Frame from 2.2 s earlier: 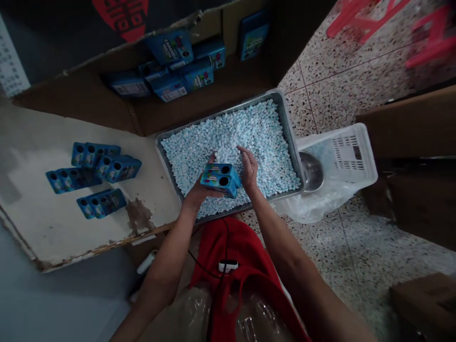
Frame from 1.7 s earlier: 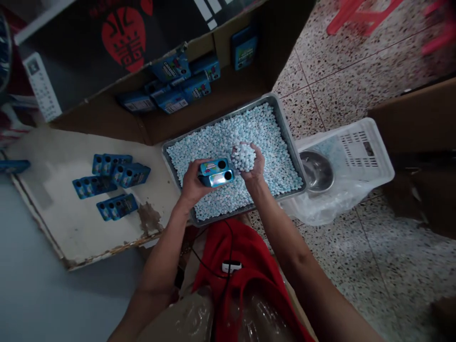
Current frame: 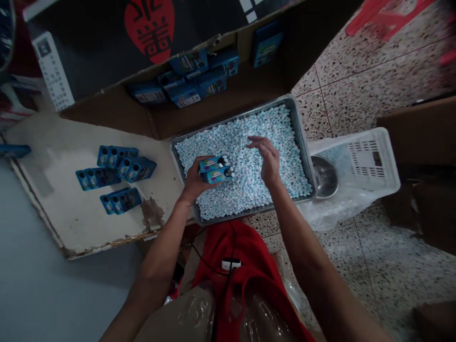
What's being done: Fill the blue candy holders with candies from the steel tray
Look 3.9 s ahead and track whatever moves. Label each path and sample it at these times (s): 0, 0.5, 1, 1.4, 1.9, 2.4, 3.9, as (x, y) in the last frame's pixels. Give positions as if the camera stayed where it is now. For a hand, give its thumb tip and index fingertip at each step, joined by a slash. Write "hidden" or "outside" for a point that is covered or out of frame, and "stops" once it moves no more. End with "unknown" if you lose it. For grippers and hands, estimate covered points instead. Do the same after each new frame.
right hand: (259, 144)/(247, 150) (228, 144)/(231, 141) (256, 140)/(247, 145) (262, 145)/(246, 150) (254, 150)/(239, 161) (246, 164)/(227, 161) (248, 166)/(228, 166)

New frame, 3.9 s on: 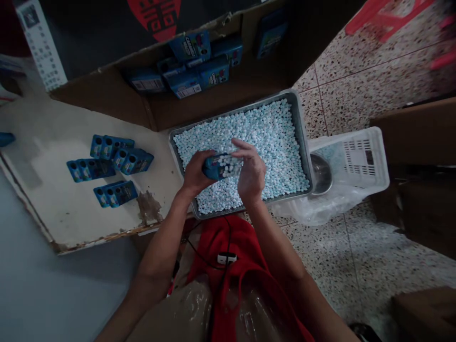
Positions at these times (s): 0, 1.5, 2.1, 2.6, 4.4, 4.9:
pair of blue candy holders: (220, 166) (207, 173) (204, 167) (220, 169) (136, 190) (136, 188)
blue candy holder: (191, 47) (191, 47) (191, 47) (191, 47) hidden (207, 88)
left hand: (221, 176)/(216, 154) (216, 189)/(201, 163) (206, 179)/(197, 159) (223, 184)/(221, 162) (149, 195)/(116, 196) unknown
right hand: (252, 157)/(231, 157) (240, 155)/(238, 143) (236, 146)/(233, 151) (264, 142)/(244, 155) unknown

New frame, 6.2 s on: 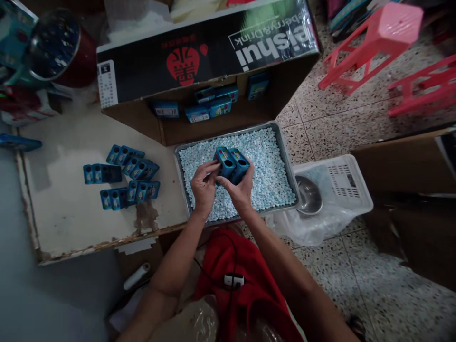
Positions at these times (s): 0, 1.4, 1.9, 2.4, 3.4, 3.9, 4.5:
blue candy holder: (239, 165) hidden (202, 180) (231, 173) (219, 176) (221, 167) (203, 183)
blue candy holder: (225, 161) hidden (205, 178) (233, 172) (219, 172) (218, 164) (203, 180)
right hand: (220, 175)/(241, 159) (203, 165)/(201, 161) (240, 151)/(236, 147) unknown

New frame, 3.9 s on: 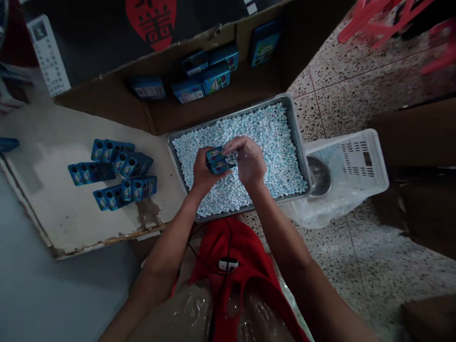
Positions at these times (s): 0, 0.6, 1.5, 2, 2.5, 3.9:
blue candy holder: (221, 165) (202, 186) (213, 172) (216, 176) (216, 173) (211, 173)
blue candy holder: (217, 156) (202, 174) (212, 161) (214, 166) (213, 163) (207, 163)
left hand: (232, 172)/(215, 151) (211, 198)/(201, 170) (222, 181)/(208, 156) (226, 182)/(212, 158) (223, 179)/(209, 155) (223, 181)/(205, 158)
right hand: (246, 144)/(227, 155) (255, 184)/(260, 174) (259, 139)/(242, 142) (257, 138)/(229, 135) (240, 153)/(218, 161) (233, 140)/(222, 154)

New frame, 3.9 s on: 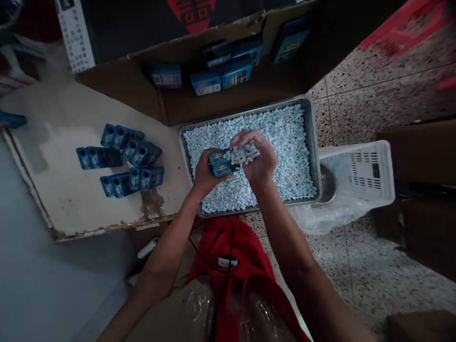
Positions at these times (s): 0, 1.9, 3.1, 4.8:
blue candy holder: (223, 168) (193, 165) (176, 161) (154, 132)
blue candy holder: (220, 158) (183, 151) (163, 150) (137, 125)
blue candy holder: (237, 73) (237, 73) (237, 73) (238, 97)
blue candy holder: (217, 54) hidden hidden (191, 86)
left hand: (235, 177)/(219, 152) (204, 177)/(190, 149) (187, 170)/(165, 151) (198, 100)/(188, 90)
right hand: (259, 135)/(243, 150) (237, 144)/(241, 150) (250, 153)/(248, 161) (240, 108)/(246, 97)

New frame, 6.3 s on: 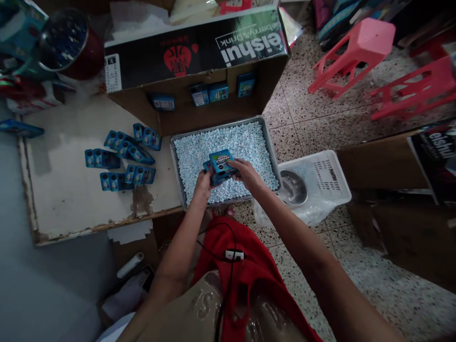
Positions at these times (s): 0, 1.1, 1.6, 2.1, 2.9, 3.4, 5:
blue candy holder: (223, 162) (210, 171) (222, 188) (199, 191) (197, 178) (218, 172) (212, 165)
blue candy holder: (214, 172) (208, 178) (218, 181) (201, 185) (198, 172) (220, 165) (211, 160)
left hand: (216, 164)/(213, 168) (205, 163)/(208, 165) (212, 193)/(206, 178) (200, 198)/(198, 180) (200, 185)/(194, 164) (222, 181)/(216, 156) (213, 170)/(208, 153)
right hand: (225, 161)/(228, 164) (213, 178)/(211, 171) (219, 175)/(219, 178) (200, 163)/(208, 171) (226, 163)/(225, 157) (229, 151)/(221, 153) (223, 136)/(212, 144)

